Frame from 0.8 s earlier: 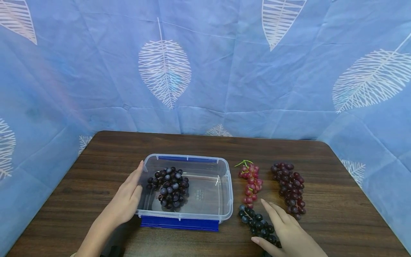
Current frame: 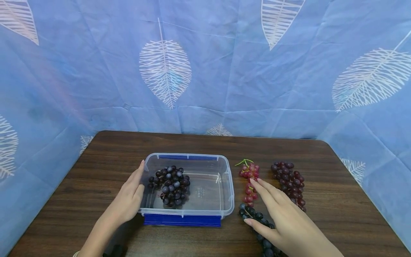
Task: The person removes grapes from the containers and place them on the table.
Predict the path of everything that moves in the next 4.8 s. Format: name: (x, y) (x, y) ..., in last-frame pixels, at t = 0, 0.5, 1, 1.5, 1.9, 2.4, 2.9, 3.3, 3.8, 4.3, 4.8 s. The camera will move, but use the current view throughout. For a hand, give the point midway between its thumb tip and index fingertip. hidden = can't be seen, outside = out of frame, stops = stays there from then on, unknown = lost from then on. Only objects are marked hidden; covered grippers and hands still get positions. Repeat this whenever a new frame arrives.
right hand: (252, 199) (229, 188) (208, 177) (192, 170) (180, 175) (175, 181) (173, 188) (174, 192) (172, 192) (172, 181) (177, 180)

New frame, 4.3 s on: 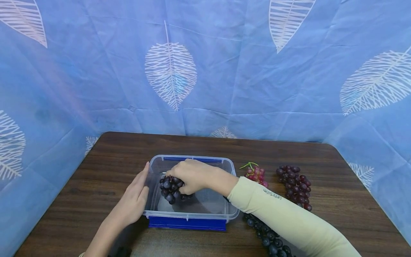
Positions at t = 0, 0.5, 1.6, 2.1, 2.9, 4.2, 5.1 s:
bunch of dark purple grapes: (175, 188) (179, 185) (201, 167) (233, 165) (294, 183) (339, 245) (333, 251)
right hand: (176, 183) (181, 182) (200, 161) (229, 158) (289, 173) (345, 234) (332, 229)

